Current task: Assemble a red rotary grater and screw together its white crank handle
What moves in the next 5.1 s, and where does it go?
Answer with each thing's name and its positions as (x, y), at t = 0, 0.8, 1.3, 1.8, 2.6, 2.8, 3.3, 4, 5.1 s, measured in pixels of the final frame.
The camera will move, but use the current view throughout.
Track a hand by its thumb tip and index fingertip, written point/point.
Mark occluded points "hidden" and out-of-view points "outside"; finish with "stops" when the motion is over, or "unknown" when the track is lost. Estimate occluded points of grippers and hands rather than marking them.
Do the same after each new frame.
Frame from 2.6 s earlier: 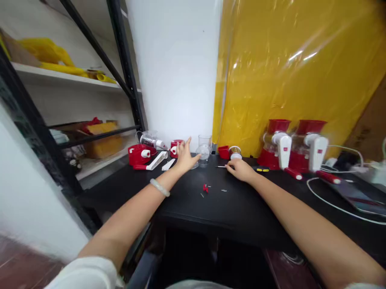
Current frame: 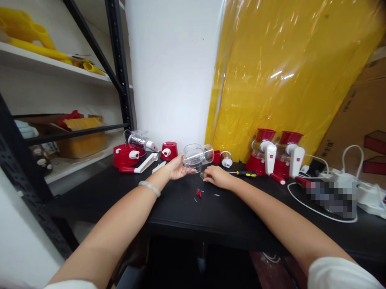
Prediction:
small clear plastic cover: (204, 174) (218, 172) (223, 164) (214, 139) (185, 140) (189, 142) (194, 142) (193, 149) (192, 154)
left hand: (187, 154)/(196, 161) (185, 157)/(193, 166) (178, 141)/(182, 143) (200, 161)/(187, 139) (188, 144)/(180, 133) (194, 150)/(182, 134) (197, 156)/(181, 136) (199, 162)/(185, 141) (198, 163)/(186, 141)
right hand: (203, 180)/(205, 179) (215, 160)/(219, 165) (225, 151)/(227, 157) (222, 123)/(223, 131) (190, 137)/(193, 134) (193, 149)/(185, 135) (200, 143)/(196, 132) (199, 152)/(194, 143) (198, 165)/(187, 150)

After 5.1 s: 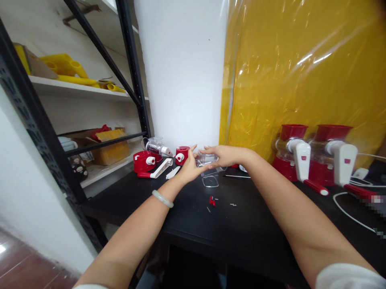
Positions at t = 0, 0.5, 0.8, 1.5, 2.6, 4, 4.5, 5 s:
black and yellow screwdriver: (242, 177) (242, 177) (242, 177) (242, 177) (242, 177) (242, 177) (242, 177) (259, 178)
left hand: (210, 167)/(197, 145) (210, 166)/(196, 144) (210, 165)/(197, 145) (210, 165)/(197, 145) (208, 161)/(206, 157) (204, 161)/(196, 147) (203, 157)/(197, 147) (229, 199)/(233, 196)
right hand: (209, 170)/(198, 154) (211, 171)/(197, 154) (212, 172)/(198, 149) (211, 172)/(198, 149) (216, 159)/(212, 157) (205, 164)/(200, 158) (231, 156)/(223, 147) (270, 183)/(263, 174)

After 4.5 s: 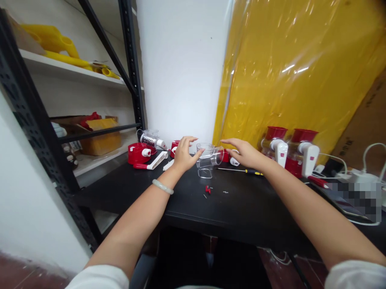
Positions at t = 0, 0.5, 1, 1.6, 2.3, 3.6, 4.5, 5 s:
black and yellow screwdriver: (245, 171) (248, 170) (250, 170) (249, 172) (250, 172) (257, 157) stops
small metal screw: (224, 192) (224, 192) hidden hidden hidden (217, 160) stops
left hand: (203, 150)/(198, 141) (224, 187)/(227, 184) (226, 190)/(232, 192) (224, 189)/(233, 191) (225, 189)/(235, 190) (215, 163)/(219, 149) (217, 163)/(216, 147) (217, 162)/(215, 147)
right hand: (227, 150)/(220, 142) (256, 175)/(250, 168) (258, 175)/(254, 169) (257, 175)/(252, 172) (258, 175)/(252, 172) (266, 162)/(257, 157) stops

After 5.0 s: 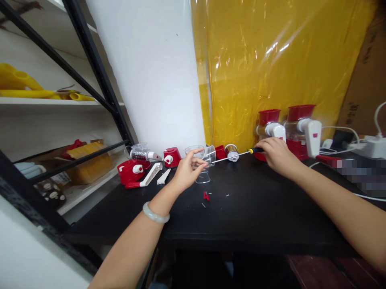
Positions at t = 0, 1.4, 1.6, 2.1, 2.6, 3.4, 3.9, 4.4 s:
black and yellow screwdriver: (250, 152) (247, 154) (247, 154) (251, 148) (239, 121) (251, 117) (247, 122) (245, 123)
small metal screw: (209, 163) (205, 162) (205, 162) (208, 143) (196, 127) (208, 147) stops
left hand: (207, 165)/(203, 150) (206, 165)/(202, 151) (206, 166)/(203, 150) (183, 149)/(174, 140) (200, 168)/(190, 154) (200, 167)/(190, 143) stops
right hand: (263, 151)/(254, 148) (257, 155)/(250, 153) (257, 155)/(250, 153) (259, 153)/(253, 148) (250, 122)/(245, 119) (262, 96)/(269, 101) (258, 103)/(263, 108) (254, 102)/(262, 110)

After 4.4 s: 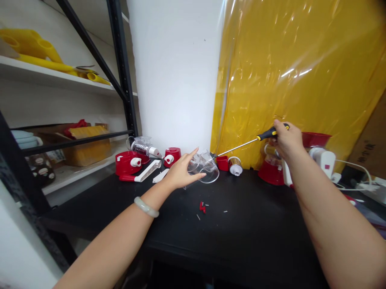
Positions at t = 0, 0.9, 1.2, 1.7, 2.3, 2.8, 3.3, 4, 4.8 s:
clear plastic grater housing: (204, 166) (204, 166) (200, 168) (199, 172) stops
small clear plastic cover: (201, 159) (201, 160) (198, 162) (195, 168) stops
black and yellow screwdriver: (258, 138) (253, 150) (251, 153) (248, 168) (249, 166) (249, 167) stops
left hand: (204, 175)/(198, 148) (203, 175)/(197, 148) (200, 177)/(199, 149) (198, 181)/(201, 153) stops

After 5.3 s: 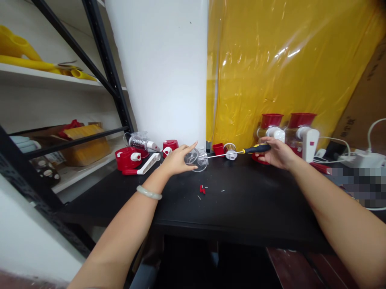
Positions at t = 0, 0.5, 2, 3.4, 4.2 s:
right hand: (262, 141)/(262, 141) (260, 145)/(261, 140) (258, 142)/(259, 148) (257, 147)/(258, 145) (255, 148)/(255, 145)

